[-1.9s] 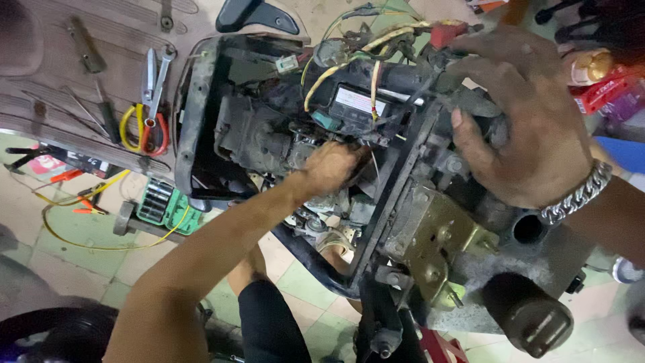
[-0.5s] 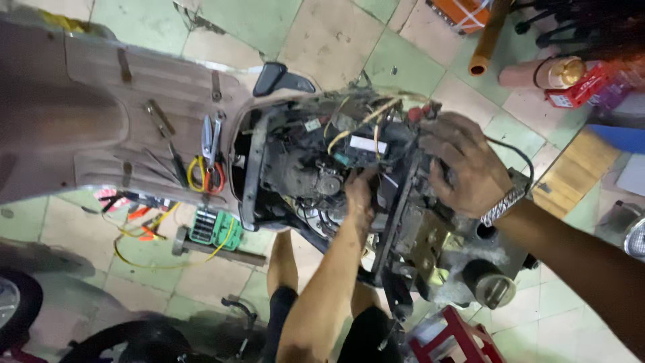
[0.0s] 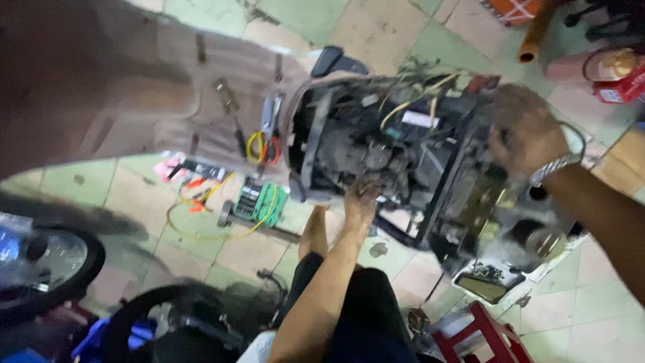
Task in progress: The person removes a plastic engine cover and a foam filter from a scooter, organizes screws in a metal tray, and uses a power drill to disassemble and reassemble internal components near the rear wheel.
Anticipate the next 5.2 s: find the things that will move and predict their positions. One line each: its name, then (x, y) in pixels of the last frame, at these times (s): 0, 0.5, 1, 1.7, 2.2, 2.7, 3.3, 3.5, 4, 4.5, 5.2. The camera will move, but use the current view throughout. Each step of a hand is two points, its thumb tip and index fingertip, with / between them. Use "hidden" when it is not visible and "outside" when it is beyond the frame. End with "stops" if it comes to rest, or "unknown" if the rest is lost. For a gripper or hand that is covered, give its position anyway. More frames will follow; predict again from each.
small blue plastic stool: hidden (48, 157) (48, 157) (48, 157) (48, 157) (48, 157) (47, 205) (101, 221) (190, 269) (288, 286) (317, 256)
left hand: (375, 186)/(377, 178) (306, 284)/(309, 276) (323, 307)/(328, 300) (270, 318)/(276, 310) (164, 308)/(166, 297) (140, 210)/(143, 206) (92, 238)/(88, 237) (138, 224)/(133, 223) (198, 245)/(195, 240) (285, 265)/(279, 254) (330, 248)/(330, 245)
right hand: (494, 133)/(492, 115) (407, 270)/(410, 247) outside/(366, 357) (300, 335)/(297, 315) (200, 319)/(202, 305) (159, 183)/(168, 181) (130, 195)/(148, 193) (194, 216)/(207, 215) (249, 263)/(257, 256) (319, 279)/(322, 267) (331, 253)/(331, 246)

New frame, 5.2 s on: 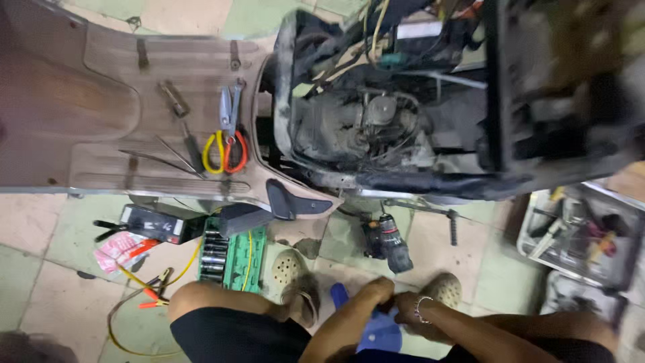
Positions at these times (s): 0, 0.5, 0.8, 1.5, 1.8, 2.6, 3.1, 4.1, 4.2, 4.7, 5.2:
small blue plastic stool: (375, 329) (383, 318) (386, 346) (389, 341) stops
left hand: (395, 302)/(393, 297) (385, 295)/(381, 288) (382, 263)/(377, 253) (440, 230)/(425, 218) (424, 219)/(414, 206) (439, 227)/(436, 221) (442, 226)/(442, 221) (464, 228)/(458, 207) (473, 231)/(468, 209) (474, 214)/(473, 203) (479, 220)/(474, 205)
right hand: (393, 322)/(389, 309) (388, 309)/(393, 304) (368, 325)/(371, 320) (451, 245)/(461, 225) (472, 252)/(481, 222) (524, 248)/(518, 229) (519, 246)/(512, 228) (512, 240)/(496, 223) (511, 240)/(496, 223) (510, 245)/(498, 230) (534, 248)/(528, 232)

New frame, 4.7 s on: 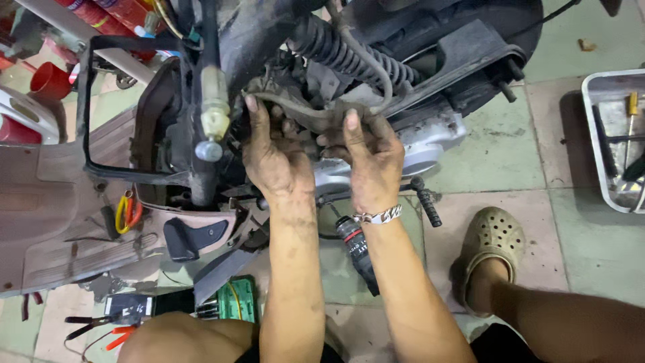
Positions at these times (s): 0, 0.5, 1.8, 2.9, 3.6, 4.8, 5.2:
cordless power drill with red ring: (359, 254) (359, 254) (359, 254) (387, 228) (388, 231) (387, 254) (387, 254)
left hand: (251, 105)/(263, 96) (275, 110)/(280, 99) (301, 149)/(311, 149) (371, 232)/(376, 233) (371, 234)/(376, 237) (290, 255)/(281, 262) (314, 265)/(306, 250)
right hand: (352, 116)/(344, 110) (390, 97)/(389, 84) (401, 120)/(401, 143) (381, 250)/(396, 215) (381, 255)/(392, 222) (339, 286)/(341, 269) (311, 309)/(329, 276)

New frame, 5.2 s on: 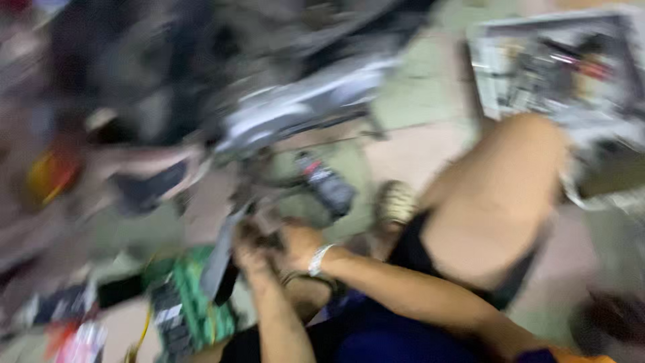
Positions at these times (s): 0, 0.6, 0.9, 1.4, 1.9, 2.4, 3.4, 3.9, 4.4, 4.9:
small metal tray of screws: (605, 176) (605, 176) (605, 176) (556, 167) (468, 163) (448, 147) stops
olive foam air filter: (610, 182) (610, 182) (610, 182) (610, 182) (610, 182) (479, 185) (494, 131) (491, 138) (500, 135) (466, 143)
black plastic grid frame: hidden hidden hidden hidden hidden (469, 182) (486, 134) (488, 106) (482, 103) (502, 61)
left hand: (261, 223)/(252, 209) (509, 168)/(509, 170) (482, 202)/(480, 202) (451, 191)/(445, 190) (392, 162)/(380, 159) (444, 194)/(438, 174) (503, 154)/(481, 140) (482, 123)/(472, 128) (458, 111)/(478, 117) (463, 84)/(451, 81)
right hand: (266, 254)/(280, 225) (536, 172)/(536, 163) (496, 187)/(520, 180) (454, 199)/(471, 188) (431, 193)/(430, 184) (470, 205)/(466, 205) (484, 165)/(472, 157) (503, 153)/(475, 145) (512, 150)/(486, 141) (472, 144)/(462, 145)

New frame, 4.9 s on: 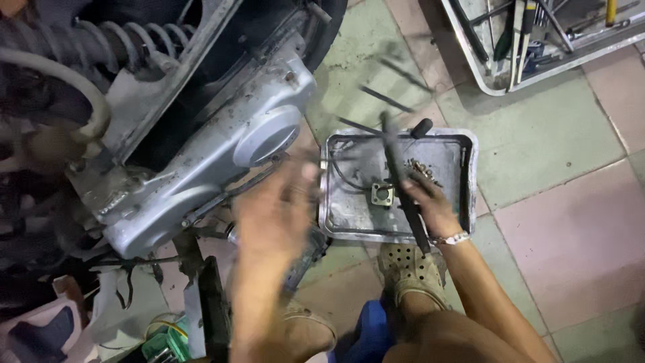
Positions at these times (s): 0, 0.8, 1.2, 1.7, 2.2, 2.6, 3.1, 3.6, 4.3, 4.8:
olive foam air filter: (403, 182) (365, 208) stops
black plastic grid frame: (368, 106) (243, 84) (234, 88) (222, 84) (209, 96) (214, 104) (192, 107) (194, 116) (185, 120) (183, 118)
left hand: (308, 174)/(302, 160) (189, 131)/(175, 117) (169, 129)/(158, 121) (154, 131)/(144, 124) (169, 130)/(126, 137) (201, 160)/(122, 136) (188, 149)/(96, 147) (154, 183)/(144, 195) (143, 186)/(132, 198) (130, 171)/(82, 189)
right hand: (413, 181)/(409, 172) (293, 68)/(312, 15) (302, 43)/(299, 21) (277, 49)/(283, 23) (268, 29)/(279, 25) (280, 28)/(302, 38) (247, 104)/(259, 85) (207, 107)/(222, 96) (205, 106)/(217, 103) (209, 120)/(221, 104)

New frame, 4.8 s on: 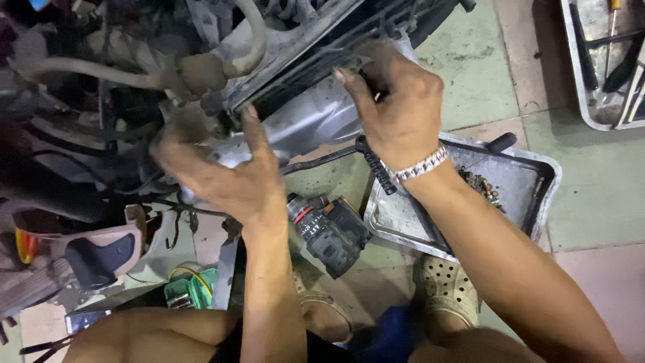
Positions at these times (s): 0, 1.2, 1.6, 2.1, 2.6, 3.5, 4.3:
black plastic grid frame: (321, 61) (374, 33) (402, 35) (419, 33) (459, 19) (435, 45) (412, 31)
left hand: (248, 107)/(189, 111) (290, 84)/(270, 67) (309, 97)/(300, 67) (335, 103)/(307, 65) outside (266, 134)/(247, 138) (290, 107)/(197, 121)
right hand: (340, 72)/(359, 57) (423, 40)/(441, 34) outside outside outside (304, 121)/(317, 82) (307, 101)/(317, 45)

